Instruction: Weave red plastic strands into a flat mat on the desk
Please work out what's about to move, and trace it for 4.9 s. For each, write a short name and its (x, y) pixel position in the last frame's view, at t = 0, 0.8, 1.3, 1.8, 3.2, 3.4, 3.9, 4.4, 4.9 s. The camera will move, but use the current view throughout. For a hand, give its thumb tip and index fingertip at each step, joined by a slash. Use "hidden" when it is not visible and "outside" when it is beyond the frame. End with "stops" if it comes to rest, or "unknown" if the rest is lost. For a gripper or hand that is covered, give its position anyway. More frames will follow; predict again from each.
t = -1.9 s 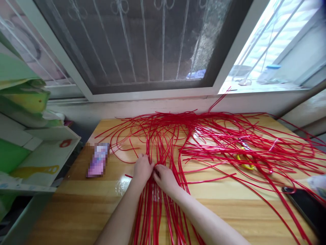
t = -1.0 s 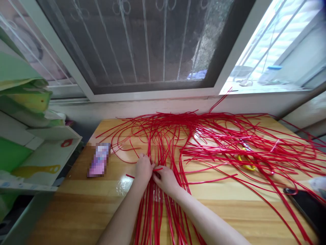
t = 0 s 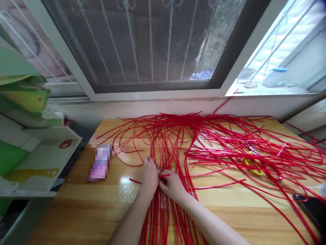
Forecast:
red plastic strand: (165, 175) (166, 171) (163, 172) (162, 172) (160, 174) (155, 173) (152, 176) (153, 172) (153, 171)
left hand: (156, 167)/(153, 162) (158, 166)/(156, 165) (156, 165)/(155, 165) (161, 180)/(161, 179) (151, 171)/(147, 166) (147, 173)/(143, 168) (144, 176)/(140, 170) (148, 171)/(146, 163) (153, 171)/(152, 161)
right hand: (160, 179)/(159, 182) (161, 178)/(159, 180) (161, 175)/(160, 179) (161, 173)/(158, 174) (166, 177)/(167, 170) (159, 181)/(156, 173) (157, 181)/(154, 170) (156, 174)/(155, 175) (156, 174)/(154, 175)

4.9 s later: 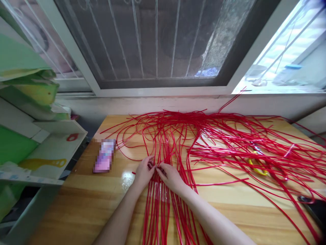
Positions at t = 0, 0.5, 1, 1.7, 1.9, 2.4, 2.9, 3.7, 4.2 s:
red plastic strand: (155, 166) (169, 171) (155, 169) (173, 172) (172, 174) stops
left hand: (155, 166)/(155, 157) (163, 178)/(164, 175) (133, 158)/(135, 158) (131, 163)/(129, 164) (136, 167)/(134, 169) (136, 168)/(133, 175) (140, 171)/(136, 176) (143, 173)/(148, 166) (161, 183)/(162, 173)
right hand: (158, 169)/(156, 171) (160, 173)/(155, 172) (164, 172)/(159, 167) (197, 170)/(199, 172) (201, 173)/(206, 177) (196, 175)/(198, 178) (195, 176)/(195, 176) (194, 180)/(188, 174) (186, 181)/(183, 174)

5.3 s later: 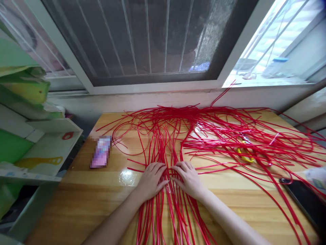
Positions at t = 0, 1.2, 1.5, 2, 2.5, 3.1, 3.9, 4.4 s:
red plastic strand: (168, 168) (170, 169) (169, 168) (168, 169) (169, 169) (168, 168) (168, 170) (175, 168)
left hand: (168, 182)/(169, 168) (172, 187)/(170, 166) (165, 179)/(161, 165) (164, 179)/(160, 169) (165, 179)/(159, 172) (152, 170)/(153, 166) (160, 177)/(153, 163) (171, 173)/(174, 159)
right hand: (174, 176)/(172, 168) (174, 177)/(172, 167) (175, 176)/(177, 167) (175, 176)/(176, 168) (175, 176)/(176, 169) (176, 175)/(176, 169) (176, 176)/(175, 170) (183, 159)/(184, 153)

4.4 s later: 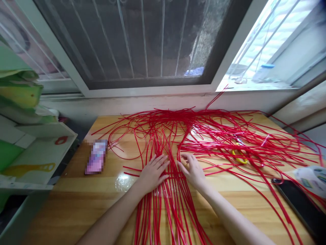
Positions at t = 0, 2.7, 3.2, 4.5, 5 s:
taped bundle of red plastic strands: (166, 181) (161, 169) stops
left hand: (168, 177)/(171, 162) (168, 177)/(169, 161) (167, 176)/(165, 156) (184, 189)/(182, 168) (183, 181)/(182, 165)
right hand: (179, 162)/(180, 156) (163, 114)/(167, 113) (203, 136)/(202, 136) (175, 164)/(174, 164) (185, 156)/(185, 159)

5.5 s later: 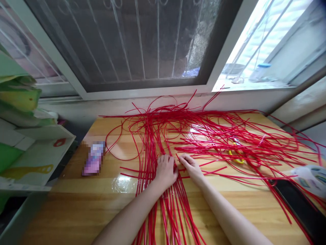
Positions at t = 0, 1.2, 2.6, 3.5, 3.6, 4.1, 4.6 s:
red plastic strand: (196, 168) (184, 159) (174, 161) (174, 160) (174, 161) (171, 161) (200, 181)
taped bundle of red plastic strands: (157, 170) (157, 170) (165, 176) stops
left hand: (176, 169)/(175, 163) (177, 161)/(175, 161) (166, 160)/(155, 147) (171, 165)/(175, 163) (170, 165)/(175, 164) (164, 156)/(163, 153) (165, 160)/(160, 154)
right hand: (180, 158)/(178, 161) (186, 154)/(184, 156) (175, 163)/(174, 165) (174, 161)/(173, 162) (174, 162)/(172, 163) (176, 166)/(172, 163) (171, 166)/(168, 165)

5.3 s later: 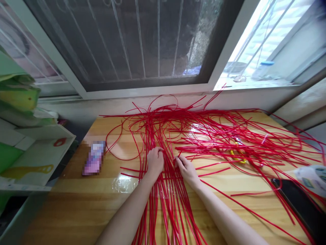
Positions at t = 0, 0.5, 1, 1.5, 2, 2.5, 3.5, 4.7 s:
red plastic strand: (203, 181) (203, 181) (203, 181) (204, 182) (216, 192) (203, 182) (175, 159) (176, 157)
left hand: (160, 151)/(165, 151) (165, 158)/(169, 154) (167, 159)/(166, 156) (171, 156)/(169, 158) (176, 164)/(176, 161) (160, 161)/(163, 157) (169, 163)/(166, 158) (167, 156)/(162, 154)
right hand: (177, 158)/(176, 165) (173, 162)/(172, 167) (174, 161)/(173, 167) (174, 160)/(172, 163) (175, 164)/(170, 161) (170, 169)/(165, 161) (173, 163)/(172, 169) (173, 160)/(174, 167)

